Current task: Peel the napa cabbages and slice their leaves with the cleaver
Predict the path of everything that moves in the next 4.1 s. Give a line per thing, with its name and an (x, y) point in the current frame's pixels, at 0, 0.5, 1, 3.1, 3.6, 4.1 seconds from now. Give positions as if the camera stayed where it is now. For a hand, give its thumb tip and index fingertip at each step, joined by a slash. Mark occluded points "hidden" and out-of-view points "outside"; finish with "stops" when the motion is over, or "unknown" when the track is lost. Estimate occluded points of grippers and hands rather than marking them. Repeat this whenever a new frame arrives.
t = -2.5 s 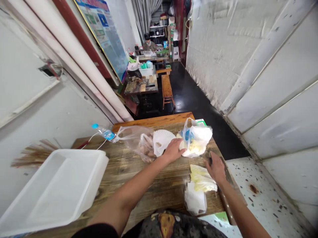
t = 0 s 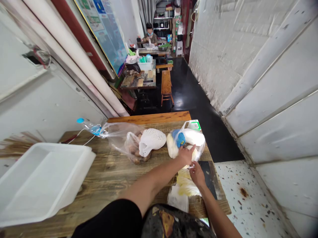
napa cabbage with brown blemish: (192, 153) (189, 152) (159, 187) (152, 186) stops
pale napa cabbage: (172, 145) (172, 145) (172, 145) (176, 145) (194, 143) (154, 174)
white package with red label: (195, 138) (195, 138) (194, 137) (183, 184) stops
left hand: (194, 166)/(193, 144) (190, 162)/(185, 141) (155, 198)/(162, 177) (163, 164)/(163, 154) (165, 168)/(164, 155) (143, 184)/(149, 166)

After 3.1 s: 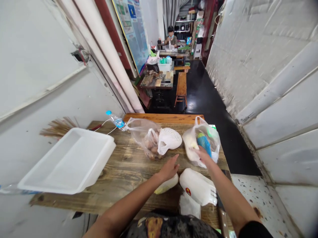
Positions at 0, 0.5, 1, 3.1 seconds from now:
clear plastic bag with blue packet: (203, 142) (203, 142) (203, 142) (197, 139)
pale napa cabbage: (192, 147) (212, 149) (168, 174) (151, 172)
left hand: (178, 165)/(178, 155) (181, 169)/(180, 156) (164, 181)/(166, 163) (141, 187)/(139, 170)
right hand: (189, 148)/(194, 143) (205, 156)/(224, 147) (168, 185)/(181, 164) (203, 141)/(200, 138)

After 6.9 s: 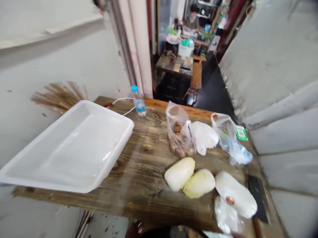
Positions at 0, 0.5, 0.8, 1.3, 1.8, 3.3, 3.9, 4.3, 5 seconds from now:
pale napa cabbage: (180, 173) (180, 173) (180, 173) (178, 174) hidden (178, 203) (179, 209) (183, 207) outside

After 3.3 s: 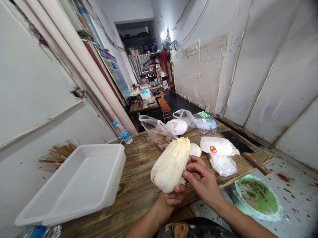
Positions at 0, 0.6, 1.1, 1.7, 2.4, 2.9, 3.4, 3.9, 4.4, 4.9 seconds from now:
pale napa cabbage: (171, 165) (172, 165) (178, 167) (218, 163) (230, 173) (208, 172) (199, 176) (194, 164) (187, 157) (187, 168)
piece of clear cling film: hidden hidden (195, 177) (204, 163) (215, 174) (197, 166) (198, 149) (195, 156) (193, 163) (196, 160)
left hand: (176, 168)/(183, 164) (179, 171)/(188, 180) (181, 173)/(187, 189) (207, 175)/(202, 161) (214, 172)/(206, 177) (194, 161)/(190, 172) (218, 132)/(210, 146) (193, 182)/(185, 153) (198, 175)/(176, 152) (192, 180)/(176, 156)
right hand: (185, 172)/(184, 172) (198, 172)/(197, 178) (197, 173)/(202, 180) (235, 162)/(207, 160) (246, 167)/(210, 169) (219, 175)/(203, 170) (208, 164)/(194, 170) (194, 165)/(193, 159) (194, 166)/(193, 167) (197, 160)/(197, 160)

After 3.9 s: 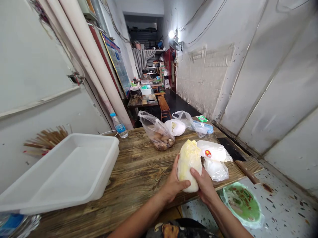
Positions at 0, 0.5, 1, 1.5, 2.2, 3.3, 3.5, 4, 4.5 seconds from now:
pale napa cabbage: (189, 166) (182, 159) (180, 169) (171, 164) (172, 173) (176, 166) (177, 166) (177, 168) (179, 172)
piece of clear cling film: (193, 158) (189, 165) (191, 162) (180, 162) (201, 158) (188, 161) (189, 165) (193, 169) (193, 156)
left hand: (188, 183)/(181, 155) (192, 177)/(173, 152) (186, 181)/(172, 156) (175, 178)/(163, 153) (163, 174)/(171, 164) (177, 177)/(165, 154) (179, 178)/(166, 155) (180, 181)/(166, 154) (180, 186)/(174, 162)
right hand: (190, 167)/(188, 160) (190, 167)/(189, 169) (193, 162)/(193, 162) (183, 164)/(179, 157) (201, 149)/(202, 151) (188, 162)/(188, 156) (190, 164)/(188, 166) (190, 171)/(191, 171) (197, 152)/(193, 153)

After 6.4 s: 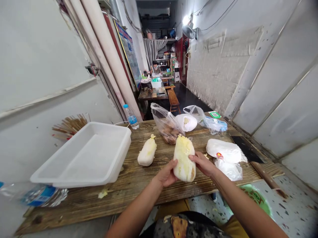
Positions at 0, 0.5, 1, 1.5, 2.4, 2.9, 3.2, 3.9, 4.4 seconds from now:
napa cabbage with brown blemish: (184, 159) (179, 160) (184, 166) (196, 160) (194, 155) (195, 156) (196, 154) (199, 153) (198, 153)
left hand: (178, 161)/(186, 157) (170, 154)/(195, 163) (175, 156)/(199, 174) (197, 168)/(190, 146) (200, 170)/(180, 143) (202, 171)/(180, 142) (202, 171)/(180, 142) (201, 168)/(181, 142) (199, 168)/(181, 143)
right hand: (188, 157)/(183, 157) (199, 165)/(196, 155) (204, 165)/(201, 166) (210, 171)/(211, 154) (208, 166)/(206, 163) (206, 164)/(207, 162) (207, 166)/(207, 170) (201, 168)/(199, 169) (202, 172)/(197, 163)

